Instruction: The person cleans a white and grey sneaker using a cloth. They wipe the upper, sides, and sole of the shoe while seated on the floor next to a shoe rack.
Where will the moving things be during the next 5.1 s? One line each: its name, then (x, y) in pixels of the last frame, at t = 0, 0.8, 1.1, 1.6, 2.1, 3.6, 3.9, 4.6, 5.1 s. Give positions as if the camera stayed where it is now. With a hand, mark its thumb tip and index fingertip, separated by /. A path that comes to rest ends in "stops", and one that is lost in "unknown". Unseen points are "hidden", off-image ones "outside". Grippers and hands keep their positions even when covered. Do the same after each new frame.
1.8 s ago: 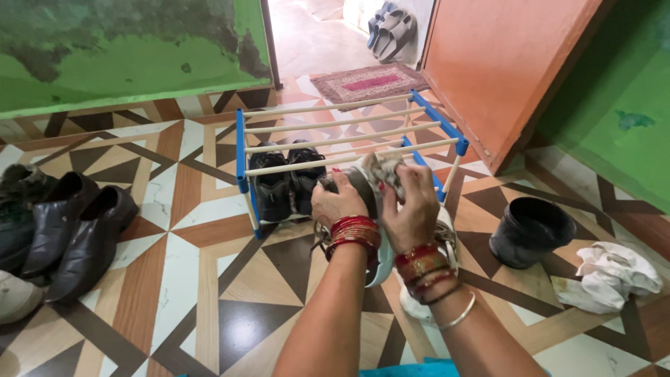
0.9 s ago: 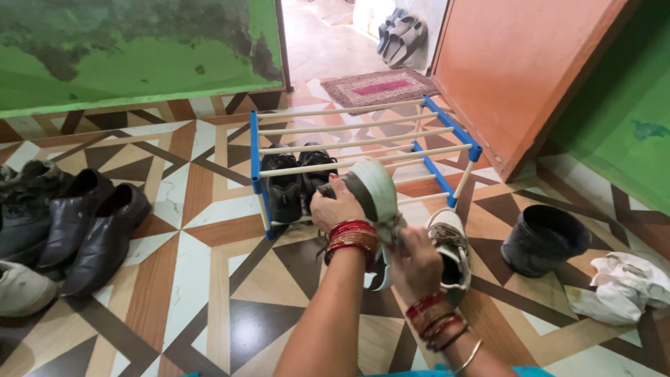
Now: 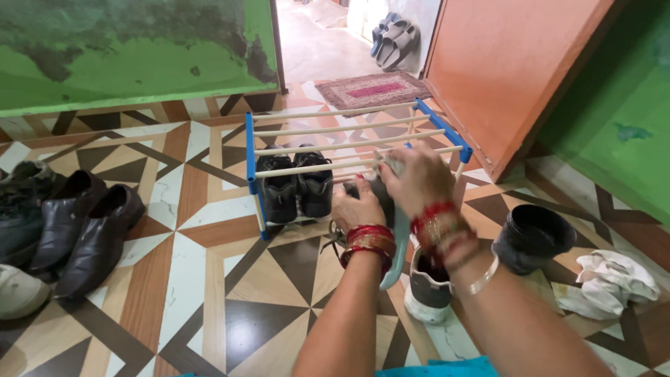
white and grey sneaker: (387, 225) (392, 225) (397, 225) (399, 223) (388, 227) (361, 225) (361, 213) (372, 209) (392, 223)
small dirty grey cloth: (387, 164) (409, 183) (389, 160) (406, 176) (394, 173) (361, 176) (379, 227) (390, 216) (391, 196)
left hand: (361, 176)/(351, 188) (369, 173)/(363, 185) (371, 174)/(364, 190) (387, 174)/(381, 194) (358, 172)/(354, 186) (320, 175)/(319, 193) (317, 178)/(318, 196) (336, 171)/(332, 186) (362, 171)/(351, 175)
right hand: (383, 166)/(393, 157) (407, 208)/(411, 194) (387, 161)/(387, 155) (417, 187)/(416, 173) (392, 181)/(399, 164) (367, 198)/(370, 185) (384, 245)/(387, 232) (386, 228)/(392, 224) (375, 160)/(378, 160)

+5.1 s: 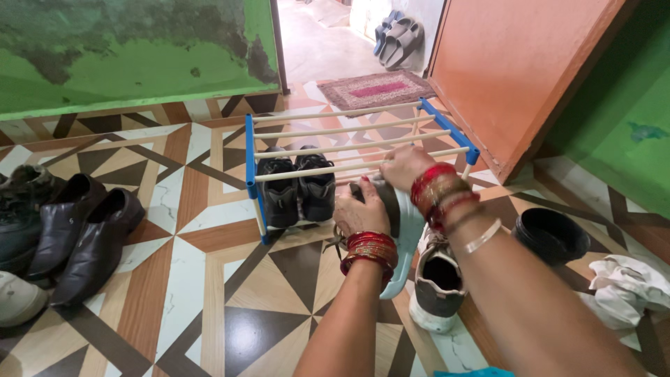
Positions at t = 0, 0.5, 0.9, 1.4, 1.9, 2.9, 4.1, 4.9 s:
white and grey sneaker: (396, 230) (396, 245) (404, 237) (387, 238) (376, 220) (375, 232) (385, 229) (388, 235)
small dirty grey cloth: (394, 203) (395, 183) (400, 177) (406, 197) (386, 224) (381, 186) (394, 200) (390, 175)
left hand: (364, 177)/(353, 181) (374, 175)/(371, 185) (382, 174)/(379, 187) (369, 172)/(369, 187) (338, 177)/(330, 192) (342, 172)/(327, 186) (347, 173)/(338, 183) (369, 176)/(365, 187)
right hand: (377, 166)/(381, 166) (402, 195)/(405, 180) (409, 171)/(409, 172) (396, 233)/(399, 217) (396, 228)/(389, 212) (395, 207)/(388, 186) (403, 223)/(399, 206) (393, 183)/(390, 174)

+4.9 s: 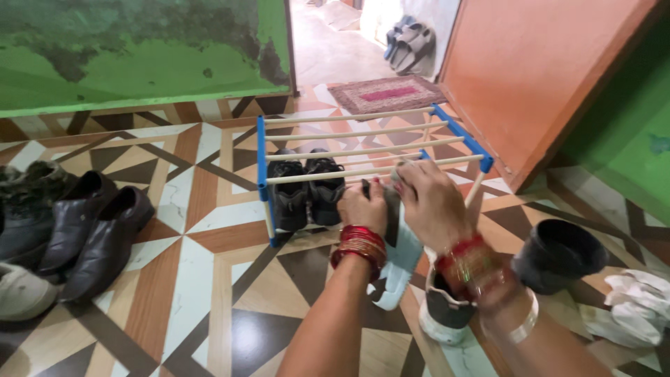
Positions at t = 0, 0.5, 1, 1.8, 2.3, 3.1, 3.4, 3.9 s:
white and grey sneaker: (396, 237) (398, 236) (374, 246) (349, 260) (344, 261) (353, 259) stops
small dirty grey cloth: (401, 176) (413, 169) (416, 183) (350, 234) (348, 249) (371, 221) (359, 237) (386, 241)
left hand: (378, 176)/(373, 188) (396, 215)/(380, 215) (371, 229)/(369, 217) (353, 294)/(322, 232) (356, 295)/(321, 231) stops
right hand: (404, 184)/(401, 175) (415, 171)/(416, 152) (416, 186)/(430, 172) (353, 265)/(347, 255) (358, 256)/(346, 247) (376, 241)/(369, 231) (372, 252)/(364, 241) (389, 255)/(388, 242)

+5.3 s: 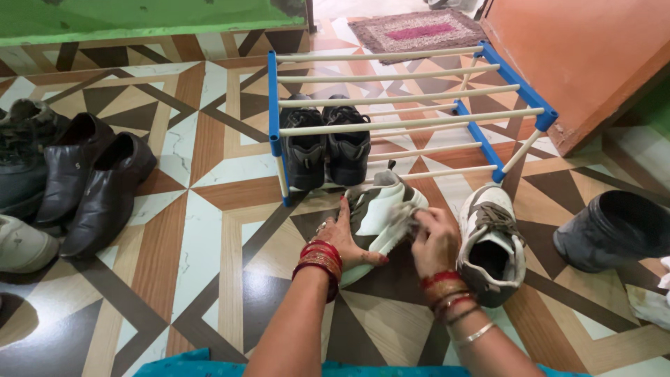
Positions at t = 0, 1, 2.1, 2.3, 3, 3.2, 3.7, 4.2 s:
small dirty grey cloth: (404, 218) (373, 204) (364, 205) (385, 182) (377, 187) (396, 189) (382, 211) (400, 216)
right hand: (414, 228)/(406, 217) (392, 215)/(382, 210) (378, 212)/(370, 207) (392, 209)/(388, 194) (405, 202)/(403, 185) (402, 214)/(410, 198) (387, 223)/(395, 214) (407, 226)/(407, 217)

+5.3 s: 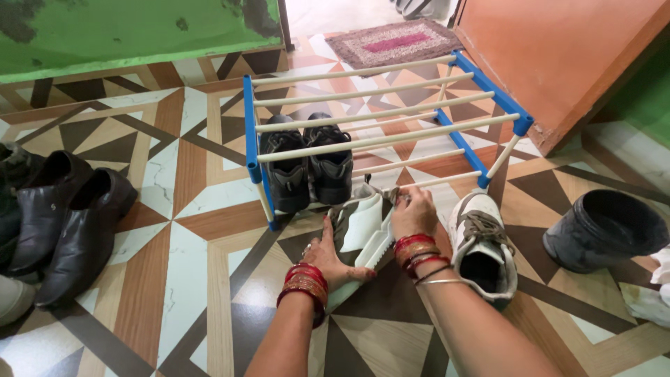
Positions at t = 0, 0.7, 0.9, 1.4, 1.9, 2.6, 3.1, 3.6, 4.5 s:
small dirty grey cloth: (396, 198) (369, 229) (400, 205) (400, 201) (387, 192) (387, 187) (361, 204) (346, 217) (369, 214)
right hand: (401, 195)/(402, 187) (370, 247)/(371, 240) (403, 208)/(401, 203) (401, 200)/(402, 197) (387, 207)/(386, 194) (387, 199)/(382, 185) (367, 220)/(363, 204) (376, 228)/(367, 216) (391, 220)/(385, 203)

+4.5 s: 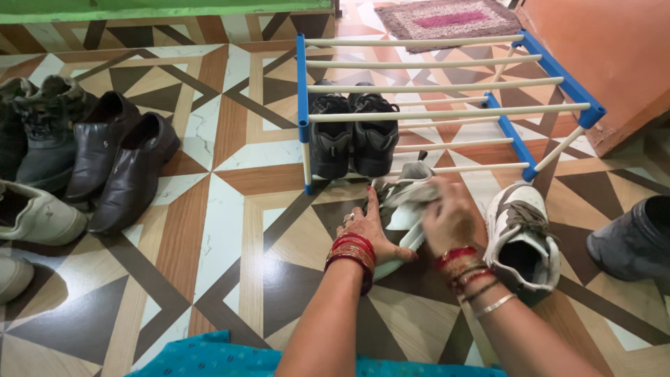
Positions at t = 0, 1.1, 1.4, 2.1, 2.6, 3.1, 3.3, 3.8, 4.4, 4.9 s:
small dirty grey cloth: (415, 195) (445, 196) (415, 214) (424, 217) (445, 211) (415, 208) (408, 205) (388, 195) (417, 217) (442, 202)
right hand: (436, 204)/(433, 186) (448, 203)/(455, 189) (422, 228)/(415, 213) (438, 221)/(434, 210) (440, 217)/(438, 209) (430, 214)/(418, 202) (431, 210)/(417, 200) (410, 201)/(401, 197) (429, 228)/(424, 219) (437, 221)/(455, 186)

